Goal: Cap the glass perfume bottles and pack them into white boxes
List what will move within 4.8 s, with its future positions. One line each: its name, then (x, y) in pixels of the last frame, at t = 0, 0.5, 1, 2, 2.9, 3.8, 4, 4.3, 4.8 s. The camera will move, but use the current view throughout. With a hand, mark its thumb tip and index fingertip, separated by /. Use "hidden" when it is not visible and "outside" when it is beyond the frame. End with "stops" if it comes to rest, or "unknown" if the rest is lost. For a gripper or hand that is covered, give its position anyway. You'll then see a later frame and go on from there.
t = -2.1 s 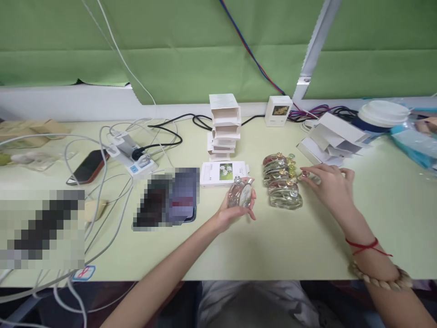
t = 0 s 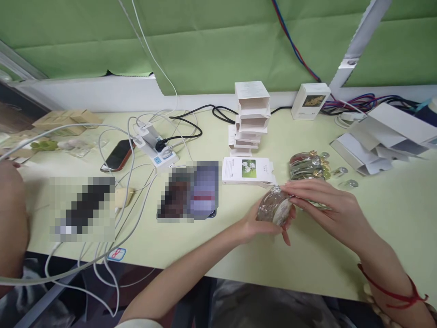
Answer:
clear glass perfume bottle: (274, 208) (271, 205) (267, 203) (261, 200) (276, 225) (301, 208) (303, 212) (313, 215) (315, 208)
left hand: (287, 234)/(295, 207) (285, 232)/(292, 191) (283, 226)/(284, 190) (282, 218)/(281, 189) (304, 265)/(306, 212) (308, 225)/(306, 211) (312, 233)/(309, 224) (325, 255)/(326, 245) (354, 258)/(318, 172)
right hand: (296, 199)/(283, 193) (321, 191)/(313, 184) (365, 202)/(363, 203) (346, 198)/(341, 196) (290, 242)/(289, 215) (343, 228)/(342, 213) (352, 229)/(348, 214) (339, 245)/(337, 211) (327, 223)/(350, 182)

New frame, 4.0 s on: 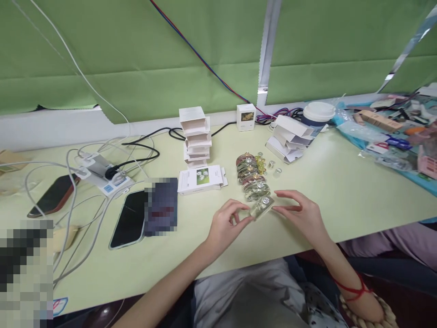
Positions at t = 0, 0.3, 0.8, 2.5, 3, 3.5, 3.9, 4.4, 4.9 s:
clear glass perfume bottle: (262, 207) (269, 207) (266, 203) (255, 188) stops
white box with green flower picture: (201, 179) (201, 179) (201, 179) (201, 179) (201, 179) (201, 179) (204, 181) (207, 177) (209, 174)
white cardboard box insert: hidden hidden hidden hidden hidden hidden (217, 178) (218, 184) (324, 100)
left hand: (252, 219)/(251, 212) (262, 232)/(263, 224) (278, 227)/(246, 170) unknown
right hand: (275, 206)/(275, 197) (269, 221)/(268, 196) (266, 208)/(273, 173) unknown

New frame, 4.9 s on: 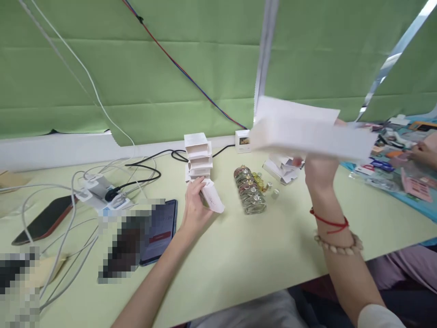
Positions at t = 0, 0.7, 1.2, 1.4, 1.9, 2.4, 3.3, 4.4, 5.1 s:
white box with green flower picture: (212, 196) (216, 202) (219, 205) (219, 203) (218, 203) (218, 204) (211, 193) (232, 155) (232, 155)
white cardboard box insert: (311, 133) (284, 146) stops
left hand: (217, 201)/(206, 183) (223, 211)/(228, 192) (224, 216)/(230, 204) (215, 221)/(229, 202) (176, 228)/(166, 217) (231, 219)/(232, 202) (206, 205)/(218, 198) (249, 142)/(248, 133) (247, 142)/(246, 136)
right hand: (305, 139)/(306, 137) (298, 149)/(300, 149) unknown

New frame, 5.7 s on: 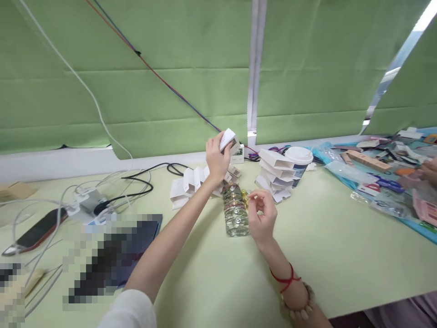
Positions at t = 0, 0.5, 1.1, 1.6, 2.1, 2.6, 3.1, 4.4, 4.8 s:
white box with yellow flower picture: (229, 143) (193, 225) (197, 247) (195, 249) (194, 244) (194, 246) (198, 251) (202, 236) (202, 234)
gold bottle cap: hidden hidden hidden hidden hidden hidden (193, 250) (202, 232) (207, 223)
left hand: (229, 146)/(224, 136) (197, 228)/(188, 220) (199, 253)/(196, 230) (198, 250)/(196, 232) (198, 247)/(196, 227) (198, 247)/(198, 229) (200, 249)/(201, 236) (194, 235)/(201, 220) (194, 231)/(199, 220)
right hand: (255, 199)/(249, 200) (200, 230)/(192, 218) (187, 252)/(190, 239) (186, 254)/(191, 242) (186, 252)/(199, 251) (187, 252)/(188, 243) (195, 247)/(198, 253) (202, 233)/(202, 230) (209, 225)/(207, 219)

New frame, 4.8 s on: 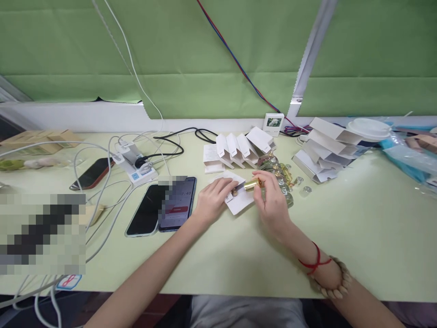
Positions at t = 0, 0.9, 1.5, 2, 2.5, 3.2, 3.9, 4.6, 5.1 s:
gold bottle cap: (252, 185) (296, 169) (294, 178) (295, 178) stops
left hand: (231, 191)/(237, 182) (227, 190)/(237, 183) (229, 189)/(235, 182) (230, 190)/(234, 182) (238, 202)/(241, 193) (235, 195)/(238, 188) (234, 194)/(236, 188) (239, 202)/(242, 193) (242, 207)/(250, 200)
right hand: (256, 186)/(251, 181) (301, 170)/(301, 164) (301, 175)/(298, 169) (282, 167)/(281, 163) (237, 205)/(238, 204) (240, 197)/(240, 195) (298, 198)/(297, 202) (241, 202)/(239, 203) (247, 199)/(241, 205)

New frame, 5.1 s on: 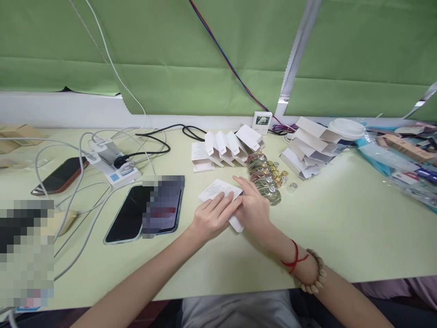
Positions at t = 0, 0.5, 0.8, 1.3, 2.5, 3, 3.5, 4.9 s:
purple glass perfume bottle with gold neck: hidden hidden (236, 190) (229, 193) (228, 197) (229, 198) (226, 198) (228, 201)
left hand: (231, 207)/(239, 200) (229, 202)/(239, 192) (224, 197)/(233, 186) (220, 194)/(224, 183) (231, 202)/(228, 191) (230, 203)/(234, 190) (226, 201)/(229, 191) (236, 220)/(230, 181)
right hand: (236, 199)/(231, 205) (236, 194)/(233, 198) (243, 190)/(237, 190) (241, 194)/(238, 191) (236, 200)/(237, 192) (234, 201)/(234, 196) (234, 198)/(232, 193) (233, 206)/(227, 193)

